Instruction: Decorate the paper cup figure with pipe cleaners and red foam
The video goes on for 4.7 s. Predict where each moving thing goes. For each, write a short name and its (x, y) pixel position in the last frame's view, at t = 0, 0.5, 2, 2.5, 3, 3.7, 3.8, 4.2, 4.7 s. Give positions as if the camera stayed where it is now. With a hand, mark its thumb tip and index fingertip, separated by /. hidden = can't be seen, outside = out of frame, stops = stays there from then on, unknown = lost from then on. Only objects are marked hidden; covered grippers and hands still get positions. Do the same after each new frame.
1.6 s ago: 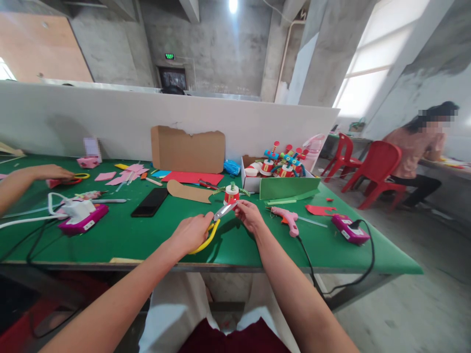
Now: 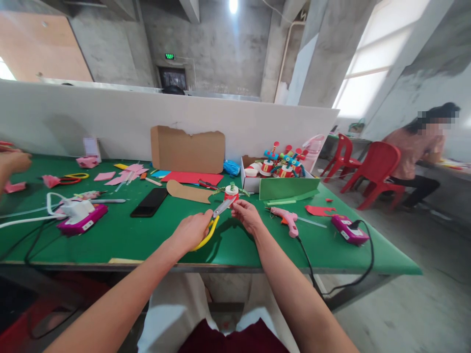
scissors with red and yellow handles: (213, 219) (214, 221) (214, 222) (195, 197) (224, 201) (217, 199) (218, 199) (220, 202) (221, 214)
small red foam cutout: (233, 203) (233, 205) (233, 205) (228, 206) (227, 209) (228, 203) (229, 203) (237, 197) (242, 196)
left hand: (205, 226)/(209, 221) (206, 229)/(210, 223) (208, 230)/(213, 224) (206, 200)/(202, 192) (231, 207)/(231, 193) (228, 205)/(225, 193) (229, 207)/(227, 194) (221, 208)/(225, 197) (216, 217)/(220, 212)
right hand: (231, 203)/(234, 205) (231, 204)/(233, 205) (232, 203)/(234, 205) (229, 205)/(232, 206) (224, 211)/(228, 212) (227, 205)/(229, 205) (227, 204)/(229, 205) (237, 196)/(239, 199) (242, 194)/(241, 195)

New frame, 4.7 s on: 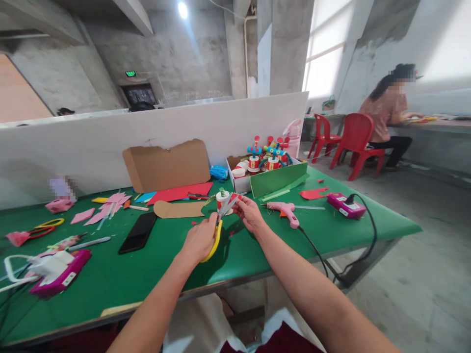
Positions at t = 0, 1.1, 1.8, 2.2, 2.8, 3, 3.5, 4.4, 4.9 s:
scissors with red and yellow handles: (218, 224) (219, 224) (218, 224) (218, 224) (216, 225) (215, 225) (213, 227) (210, 230) (208, 231)
left hand: (212, 229)/(216, 222) (213, 230)/(218, 224) (212, 231)/(216, 226) (211, 232)/(215, 226) (210, 232)/(214, 226) (209, 232)/(213, 226) (206, 235)/(211, 228) (203, 237)/(208, 232) (202, 238)/(208, 232)
right hand: (233, 198)/(234, 199) (230, 200)/(231, 202) (230, 201)/(231, 203) (230, 200)/(232, 203) (230, 200)/(232, 203) (231, 200)/(232, 202) (231, 200)/(232, 202) (226, 205)/(229, 206) (226, 206)/(228, 207)

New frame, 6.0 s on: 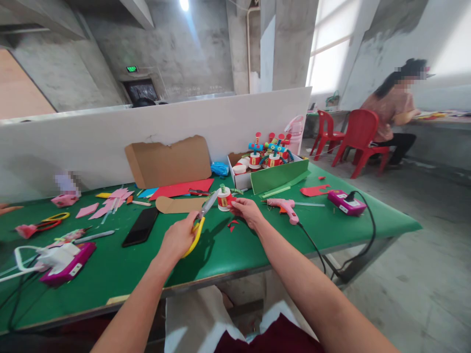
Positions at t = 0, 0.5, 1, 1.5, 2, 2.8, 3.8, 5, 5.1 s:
scissors with red and yellow handles: (199, 220) (183, 221) (185, 221) (177, 228) stops
pink hot glue gun: (285, 206) (285, 206) (285, 206) (285, 206) (285, 206) (285, 206) (283, 206) (229, 186) (226, 185)
small red foam cutout: (230, 201) (231, 200) (233, 199) (233, 199) (234, 198) (230, 199) (198, 192) (203, 191) (204, 192)
red foam scraps: (232, 226) (232, 226) (232, 226) (232, 226) (241, 269) hidden hidden hidden hidden
left hand: (195, 227)/(198, 220) (181, 226)/(180, 221) (185, 221)/(184, 220) (209, 216)/(212, 220) (229, 271)/(239, 281) (225, 199)/(223, 199) (201, 191)/(200, 190) (206, 191)/(205, 191) (207, 193)/(206, 191)
right hand: (228, 201)/(230, 204) (228, 203)/(232, 202) (231, 197)/(237, 200) (230, 198)/(236, 201) (230, 199)/(235, 203) (229, 201)/(233, 203) (284, 204)/(287, 204) (227, 190)/(232, 191) (225, 191)/(230, 190)

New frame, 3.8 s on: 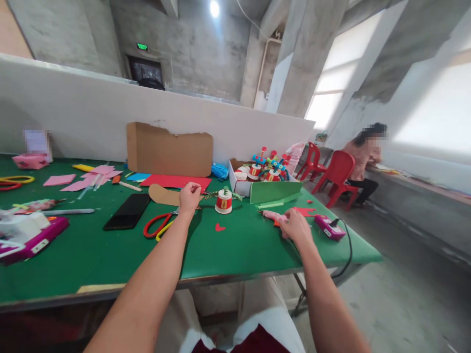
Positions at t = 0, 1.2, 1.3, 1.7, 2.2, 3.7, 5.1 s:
pink hot glue gun: (278, 219) (237, 189) (234, 188) (227, 190) (226, 191) (226, 193) (263, 214)
small red foam cutout: (197, 188) (203, 188) (205, 189) (207, 191) (209, 192) (210, 192) (201, 188)
left hand: (200, 187)/(200, 187) (206, 189)/(206, 188) (207, 191)/(207, 189) (208, 193)/(206, 188) (207, 193)/(208, 188) (208, 193)/(209, 189) (202, 186)/(202, 185)
right hand: (278, 217)/(280, 218) (234, 193)/(235, 195) (230, 193)/(232, 193) (228, 195)/(228, 187) (227, 197)/(227, 191) (226, 198)/(227, 193) (262, 210)/(270, 219)

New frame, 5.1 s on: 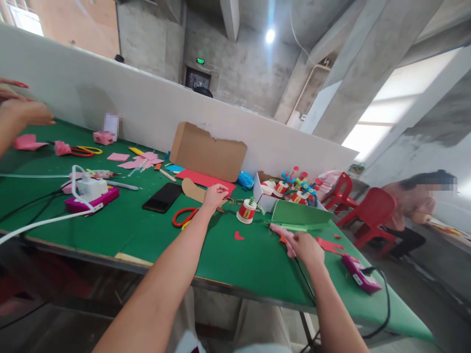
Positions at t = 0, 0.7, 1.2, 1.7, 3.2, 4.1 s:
small red foam cutout: (227, 193) (226, 193) (227, 194) (229, 194) (216, 188) (223, 192)
left hand: (228, 191)/(228, 190) (224, 193)/(225, 192) (227, 195)/(228, 194) (228, 195)/(232, 194) (212, 188)/(217, 183) (234, 239)/(234, 233)
right hand: (284, 231)/(291, 243) (232, 199)/(232, 200) (235, 196)/(234, 196) (235, 196)/(233, 196) (266, 205)/(260, 210) (252, 220)/(250, 229)

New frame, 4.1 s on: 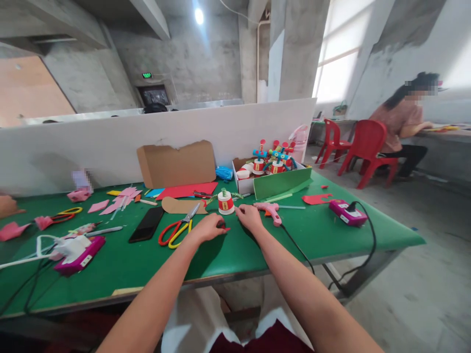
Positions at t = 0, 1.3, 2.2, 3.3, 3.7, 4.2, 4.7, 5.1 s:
pink hot glue gun: (270, 210) (270, 210) (270, 210) (272, 195) (257, 201) (247, 207) stops
small red foam cutout: (224, 227) (228, 214) stops
left hand: (224, 231)/(223, 226) (231, 210)/(226, 211) (234, 211)/(228, 214) (235, 212)/(231, 214) (231, 208)/(227, 210) stops
right hand: (236, 207)/(237, 216) (229, 213)/(230, 214) (234, 208)/(234, 212) (270, 199)/(273, 203) (252, 206)/(254, 212) (245, 213)/(244, 216) (243, 214)/(241, 210) (242, 214)/(241, 210)

